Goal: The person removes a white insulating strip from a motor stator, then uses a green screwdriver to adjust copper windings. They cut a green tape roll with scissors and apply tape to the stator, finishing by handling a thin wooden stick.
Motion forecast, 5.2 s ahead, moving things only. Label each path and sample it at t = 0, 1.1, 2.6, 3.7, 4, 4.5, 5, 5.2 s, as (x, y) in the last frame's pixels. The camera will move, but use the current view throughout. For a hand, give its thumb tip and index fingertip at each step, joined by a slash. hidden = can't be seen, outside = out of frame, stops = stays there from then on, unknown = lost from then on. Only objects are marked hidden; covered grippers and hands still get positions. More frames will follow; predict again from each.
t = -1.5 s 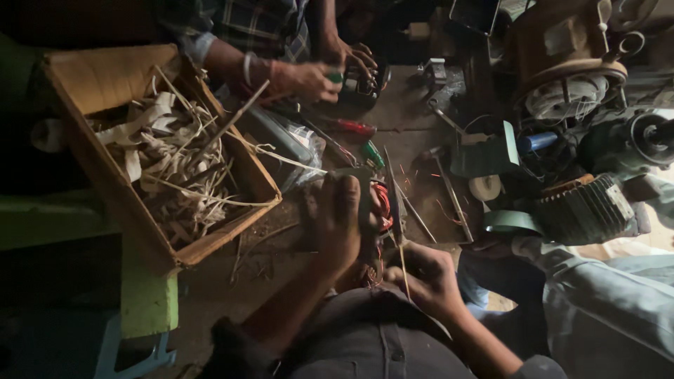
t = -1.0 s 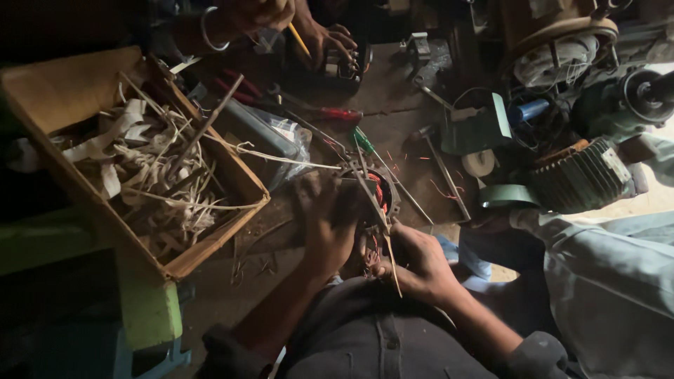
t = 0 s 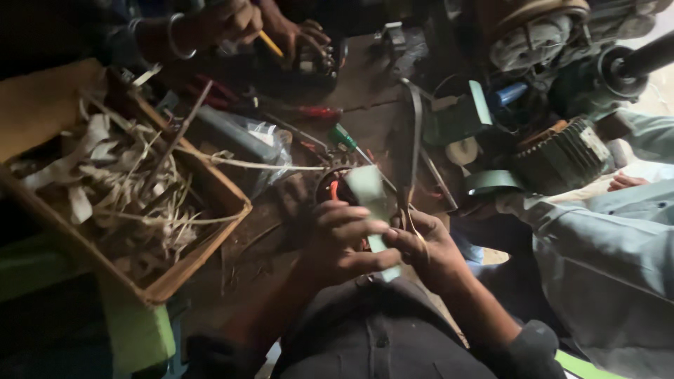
brass-handled scissors: (408, 189) (419, 221) (454, 167) stops
green insulation paper strip: (371, 205) (379, 225) (400, 294) (350, 195) (340, 203) (337, 237) (340, 236) (343, 242)
green insulation paper strip: hidden hidden (408, 251) (441, 246) (377, 219) (364, 219) stops
left hand: (388, 248)/(393, 254) (399, 204)/(406, 199) (407, 278)/(414, 272) (349, 192)/(350, 183) (348, 192)/(343, 184) (334, 230)/(340, 214) (334, 223)/(339, 215) (338, 228)/(343, 222)
right hand: (398, 235)/(391, 231) (412, 266)/(425, 266) (421, 248)/(396, 234) (432, 249)/(434, 227) (396, 217)/(387, 207) (385, 221)/(361, 211) (397, 218)/(379, 204) (390, 219)/(373, 207)

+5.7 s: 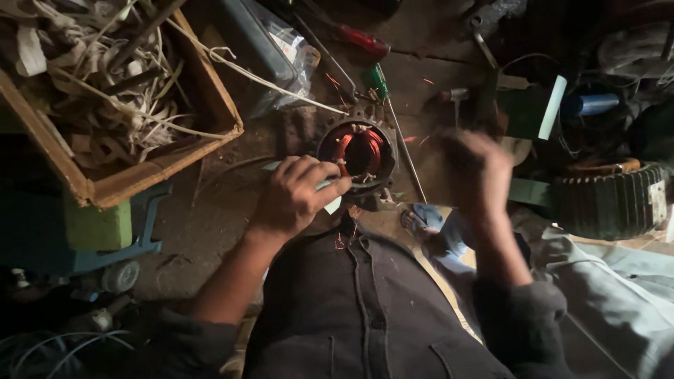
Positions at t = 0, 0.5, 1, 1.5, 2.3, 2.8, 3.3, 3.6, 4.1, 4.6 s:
green insulation paper strip: (331, 201) (337, 207) (322, 199) (307, 176) (324, 177) (325, 213) (333, 156) (341, 148) (355, 136) (368, 123)
green insulation paper offcut: hidden hidden hidden hidden hidden hidden (474, 125) (412, 102) (491, 65) hidden
left hand: (333, 189)/(346, 181) (336, 194)/(346, 185) (321, 186)/(333, 177) (317, 177)/(318, 165) (335, 177)/(328, 165) (328, 169)/(332, 153) (369, 148)/(340, 106) (384, 170)/(370, 155) (354, 217)/(366, 208) (353, 132)/(357, 105)
right hand: (442, 149)/(437, 134) (394, 193)/(381, 179) (392, 190)/(377, 178) (391, 186)/(389, 174) (378, 176)/(381, 167) (462, 152)/(488, 129) (471, 152)/(461, 149) (427, 121)/(410, 117) (470, 99)/(479, 82) (399, 136)/(389, 122)

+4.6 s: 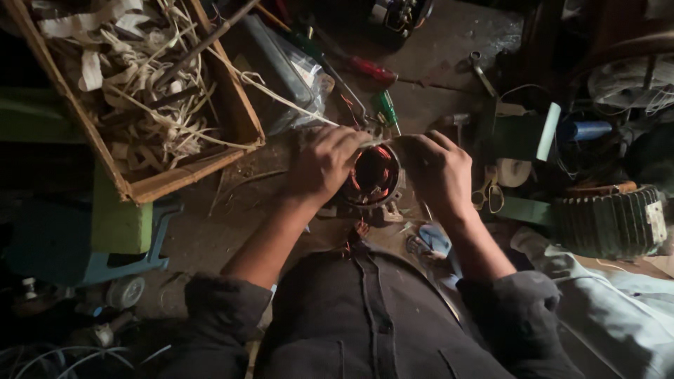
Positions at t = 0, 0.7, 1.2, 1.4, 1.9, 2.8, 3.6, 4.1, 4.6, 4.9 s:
motor stator with copper windings: (369, 175) (367, 174) (361, 172) (360, 171) (358, 171) (389, 179) (376, 182) (373, 184) stops
green insulation paper strip: (377, 142) (362, 137) (362, 139) (361, 139) (357, 137) hidden hidden hidden hidden hidden
left hand: (363, 150)/(367, 126) (349, 149)/(348, 145) (349, 142)/(326, 127) (343, 142)/(328, 141) (339, 140)/(324, 140) (375, 153)/(365, 155) (360, 169)/(364, 160) (335, 196)/(362, 193) (328, 199)/(358, 190) (327, 197)/(345, 166)
right hand: (406, 155)/(397, 141) (374, 149)/(377, 146) (367, 149)/(378, 121) (366, 150)/(377, 123) (371, 149)/(379, 144) (407, 168)/(413, 166) (408, 179)/(406, 167) (414, 200)/(384, 197) (409, 217)/(385, 194) (377, 191)/(391, 124)

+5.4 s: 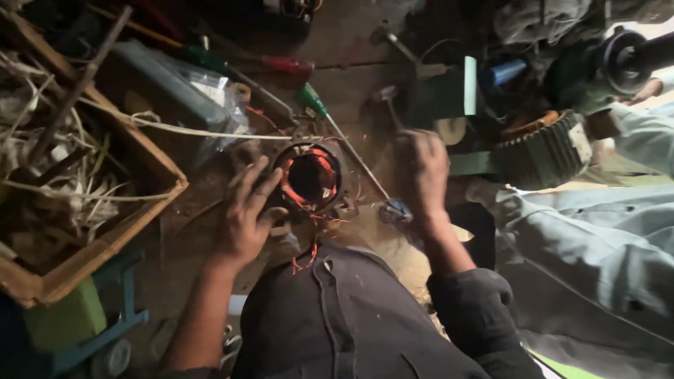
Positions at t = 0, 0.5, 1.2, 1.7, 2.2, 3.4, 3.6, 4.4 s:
motor stator with copper windings: (307, 177) (311, 174) (311, 174) (311, 174) (315, 177) (303, 160) stops
brass-handled scissors: (430, 140) (427, 134) (413, 148) (394, 142) stops
long white insulating sleeve: (211, 134) (211, 134) (211, 134) (211, 134) (211, 134) (204, 171) (228, 168) (204, 176)
left hand: (286, 209)/(279, 171) (298, 133)/(274, 82) (278, 178)/(285, 163) (256, 169)/(258, 156) (280, 136)/(291, 122) (280, 211)/(260, 214) (276, 173)/(267, 178) (262, 210)/(253, 200)
right hand: (396, 152)/(396, 131) (431, 146)/(424, 155) (414, 175)/(429, 176) (406, 163)/(414, 149) (354, 209)/(353, 181) (325, 171)/(318, 148) (325, 174)/(307, 148) (324, 253)/(319, 242)

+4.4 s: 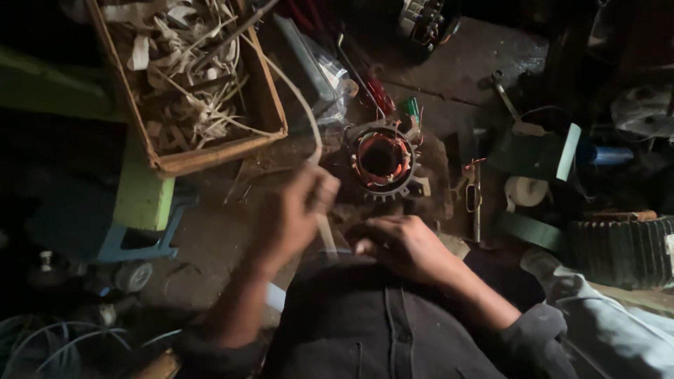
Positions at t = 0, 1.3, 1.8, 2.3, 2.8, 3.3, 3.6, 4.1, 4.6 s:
motor stator with copper windings: (382, 159) (382, 159) (382, 159) (397, 176) (403, 164) (392, 171) (381, 161) stops
long white insulating sleeve: (311, 126) outside (126, 8) stops
thin wooden stick: hidden hidden (423, 213) hidden hidden hidden (556, 217) (427, 225) (397, 219)
left hand: (329, 185)/(325, 175) (162, 66)/(147, 40) (368, 192)/(391, 184) (410, 159)/(414, 155) (431, 164)/(427, 154) (439, 120)/(434, 120) (340, 141)/(340, 143) (350, 168)/(353, 166) (330, 259)/(325, 254)
right hand: (365, 247)/(364, 236) (389, 216)/(384, 216) (465, 237)/(469, 223) (411, 189)/(419, 165) (448, 180)/(475, 155) (425, 166)/(423, 158) (565, 221)/(541, 217) (470, 228)/(454, 232) (407, 227)/(410, 224)

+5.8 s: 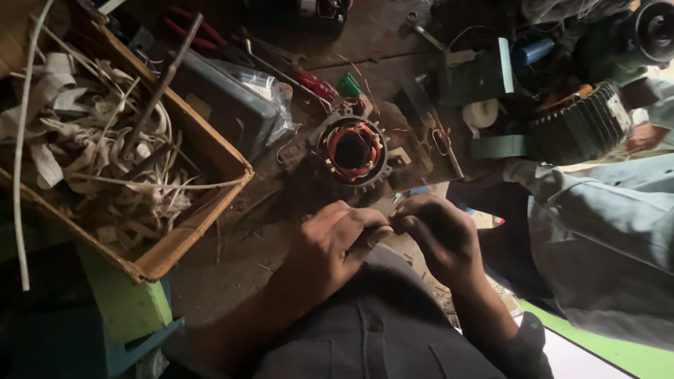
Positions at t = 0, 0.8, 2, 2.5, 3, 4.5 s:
thin wooden stick: (388, 223) (373, 231) hidden hidden (370, 161) hidden
left hand: (384, 235)/(381, 223) (367, 227)/(371, 220) (405, 289)/(405, 286) (337, 193)/(347, 176) (372, 164)/(364, 162) (95, 102)/(55, 80)
right hand: (404, 222)/(402, 214) (385, 230)/(373, 221) (378, 209)/(377, 193) (399, 146)/(390, 131) (384, 174)/(378, 160) (432, 167)/(431, 156)

